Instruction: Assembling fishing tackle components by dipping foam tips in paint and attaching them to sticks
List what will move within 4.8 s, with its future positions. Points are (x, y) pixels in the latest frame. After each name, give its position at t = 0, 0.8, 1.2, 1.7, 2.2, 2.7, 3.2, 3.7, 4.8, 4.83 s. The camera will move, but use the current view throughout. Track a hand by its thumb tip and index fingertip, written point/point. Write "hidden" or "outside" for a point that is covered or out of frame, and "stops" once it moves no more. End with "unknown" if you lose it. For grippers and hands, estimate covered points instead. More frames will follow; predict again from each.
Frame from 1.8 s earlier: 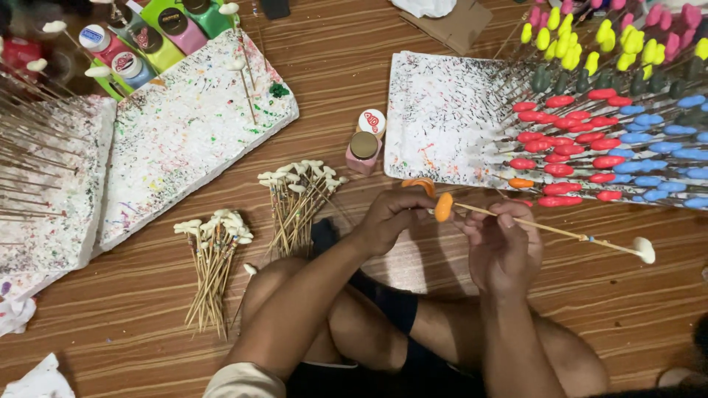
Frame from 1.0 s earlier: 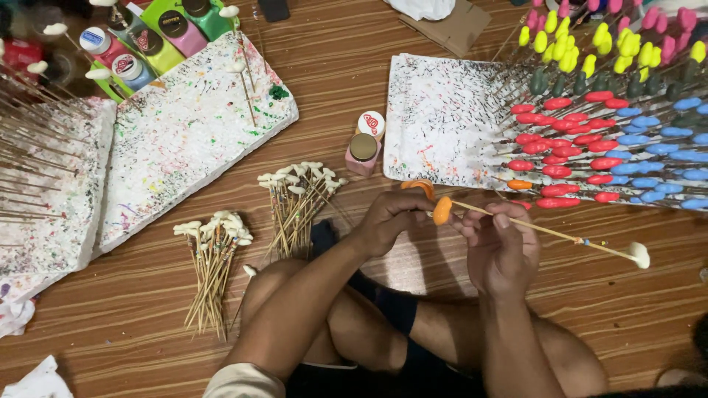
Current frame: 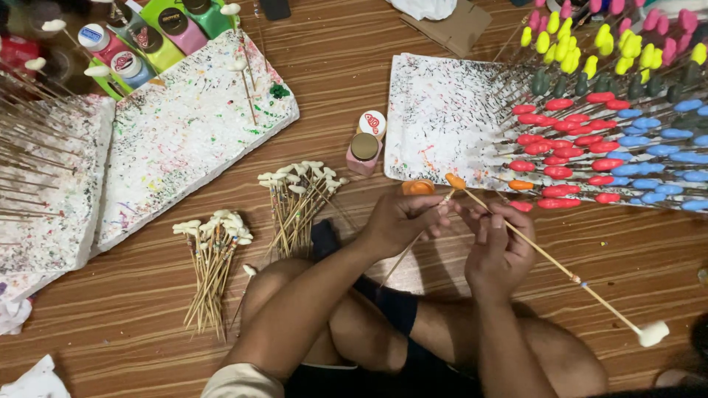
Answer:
wooden stick with foam tip: (425, 230) (426, 229) (427, 227) (426, 228) (426, 228) (426, 229) (426, 229) (393, 156) (404, 162) (404, 162)
wooden stick with foam tip: (561, 266) (553, 270) (556, 271) (549, 271) (554, 269) (548, 270) (556, 270) (484, 248) (494, 234) (493, 234)
left hand: (440, 212)/(444, 196) (441, 214)/(443, 197) (439, 215)/(443, 197) (440, 215)/(444, 197) (440, 215)/(442, 196) (440, 215)/(443, 198) (440, 215)/(444, 198) (391, 165)/(402, 151) (395, 168)/(412, 162) (396, 168)/(413, 163)
right hand: (501, 217)/(496, 209) (490, 215)/(485, 207) (493, 217)/(489, 209) (490, 217)/(485, 207) (498, 218)/(492, 211) (492, 218)/(486, 211) (499, 221)/(493, 216) (454, 207)/(459, 200) (462, 193)/(464, 200) (462, 193)/(464, 199)

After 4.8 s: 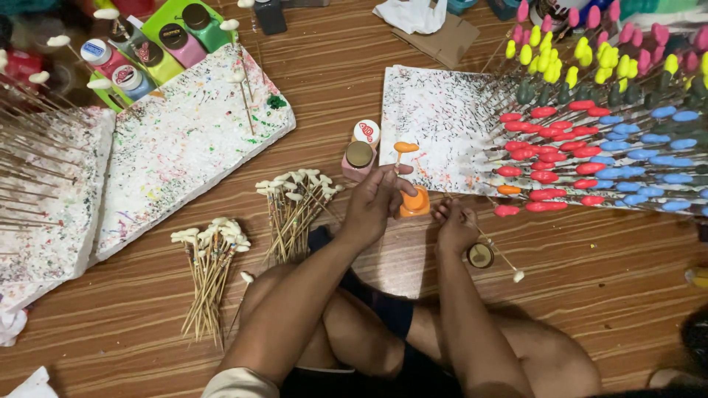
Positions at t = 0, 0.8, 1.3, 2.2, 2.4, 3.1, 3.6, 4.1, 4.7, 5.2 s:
wooden stick with foam tip: (397, 168) (390, 206) (415, 224) (426, 239) (426, 239) (396, 169) (391, 152) (405, 138) (485, 32) (486, 27)
wooden stick with foam tip: (487, 239) (501, 271) (559, 268) (521, 280) (520, 281) (542, 255) (478, 221) (463, 203) (468, 154) (470, 150)
left hand: (389, 174)/(406, 169) (390, 171)/(409, 166) (424, 205)/(423, 195) (437, 217)/(434, 206) (437, 216)/(433, 205) (398, 177)/(394, 170) (386, 168)/(391, 154) (411, 151)/(408, 141) (482, 41)/(481, 33) (486, 30)/(487, 23)
right hand: (455, 199)/(458, 205) (459, 227)/(458, 228) (498, 211)/(498, 204) (465, 223)/(465, 218) (462, 222)/(461, 217) (453, 231)/(449, 231) (449, 234)/(449, 230) (440, 199)/(440, 196) (437, 166)/(438, 169) (440, 159)/(440, 164)

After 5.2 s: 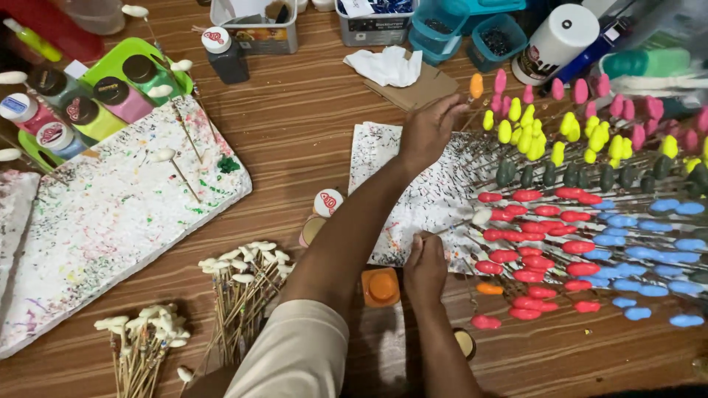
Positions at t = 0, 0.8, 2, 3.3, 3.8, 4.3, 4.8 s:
wooden stick with foam tip: (462, 107) (466, 110) (468, 104) (467, 113) (442, 163) stops
wooden stick with foam tip: (451, 228) (454, 226) (450, 225) (447, 214) (426, 233) (401, 310) (394, 293)
left hand: (463, 106)/(465, 97) (466, 112)/(466, 103) (465, 107)/(471, 102) (452, 124)/(455, 113) (364, 228)/(365, 208) (388, 342)/(392, 308) (389, 319)/(396, 304)
right hand: (417, 237)/(418, 240) (419, 233)/(418, 237) (419, 235)/(419, 238) (419, 232)/(421, 236) (412, 271)/(418, 272) (393, 356)/(400, 360) (401, 332)/(406, 327)

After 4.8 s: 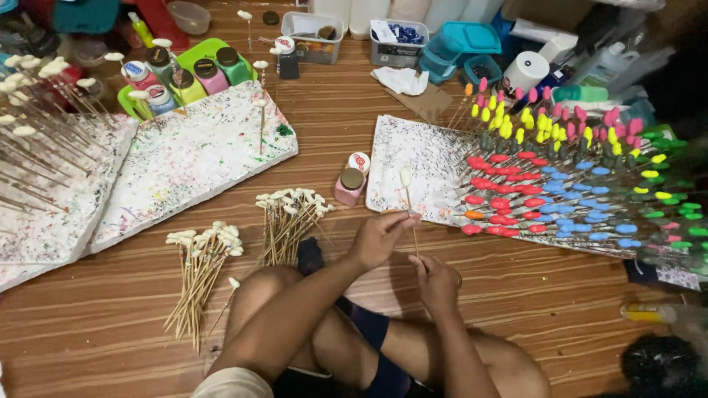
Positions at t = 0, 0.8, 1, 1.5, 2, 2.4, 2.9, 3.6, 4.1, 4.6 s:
wooden stick with foam tip: (413, 221) (428, 240) (423, 231) (405, 218) (426, 237) (461, 261) (442, 250) (427, 245) (438, 253) (439, 262)
left hand: (414, 223)/(418, 217) (429, 244)/(431, 244) (423, 235)/(427, 229) (398, 208)/(399, 208) (411, 223)/(413, 224) (424, 237)/(430, 236) (418, 258)/(417, 256) (410, 259)/(412, 256) (411, 246)/(413, 248) (414, 234)/(416, 236)
right hand: (411, 261)/(414, 261) (415, 260)/(419, 269) (414, 268)/(416, 268) (450, 267)/(439, 266) (457, 269)/(454, 253) (451, 251)/(444, 243) (427, 236)/(422, 233) (416, 234)/(412, 233) (425, 239)/(418, 235) (438, 260)/(434, 251)

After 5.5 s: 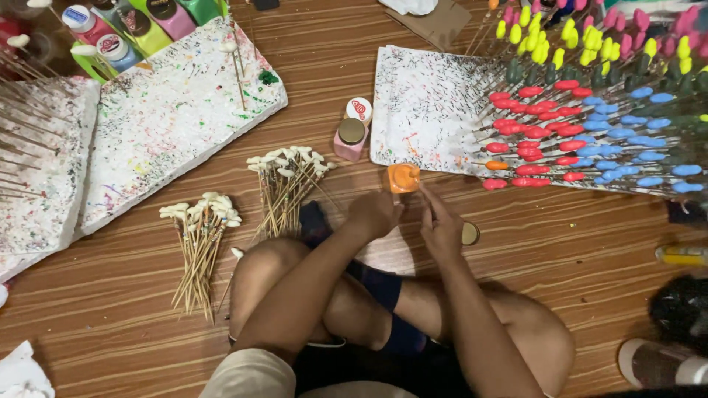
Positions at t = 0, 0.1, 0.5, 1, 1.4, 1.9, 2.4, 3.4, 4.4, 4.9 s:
left hand: (402, 207)/(386, 207) (398, 196)/(383, 187) (399, 195)/(392, 166) stops

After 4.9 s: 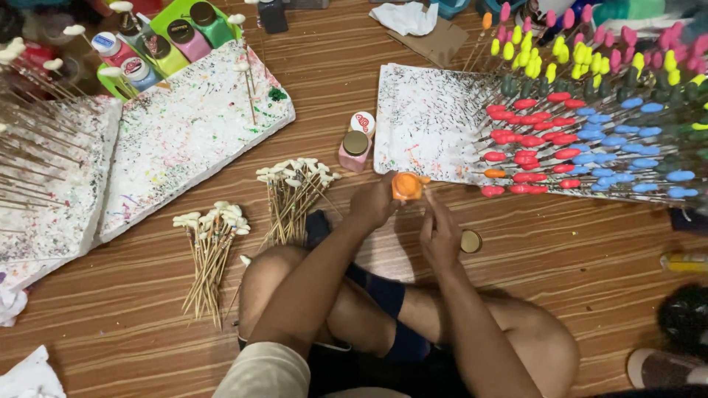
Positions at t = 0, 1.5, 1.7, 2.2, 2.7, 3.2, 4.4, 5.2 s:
wooden stick with foam tip: (427, 200) (424, 203) (422, 202) (423, 201) (418, 203) (418, 206) (416, 203) (435, 221)
left hand: (398, 203)/(394, 176) (397, 205)/(394, 177) (396, 205)/(394, 178) (396, 204)/(393, 177) (394, 205)/(392, 177) (399, 204)/(394, 176) (394, 202)/(389, 179) (425, 221)/(430, 213)
right hand: (432, 210)/(425, 192) (426, 215)/(421, 198) (425, 213)/(420, 198) (428, 212)/(422, 197) (421, 217)/(415, 197) (421, 214)/(417, 196) (417, 216)/(412, 196) (429, 218)/(432, 206)

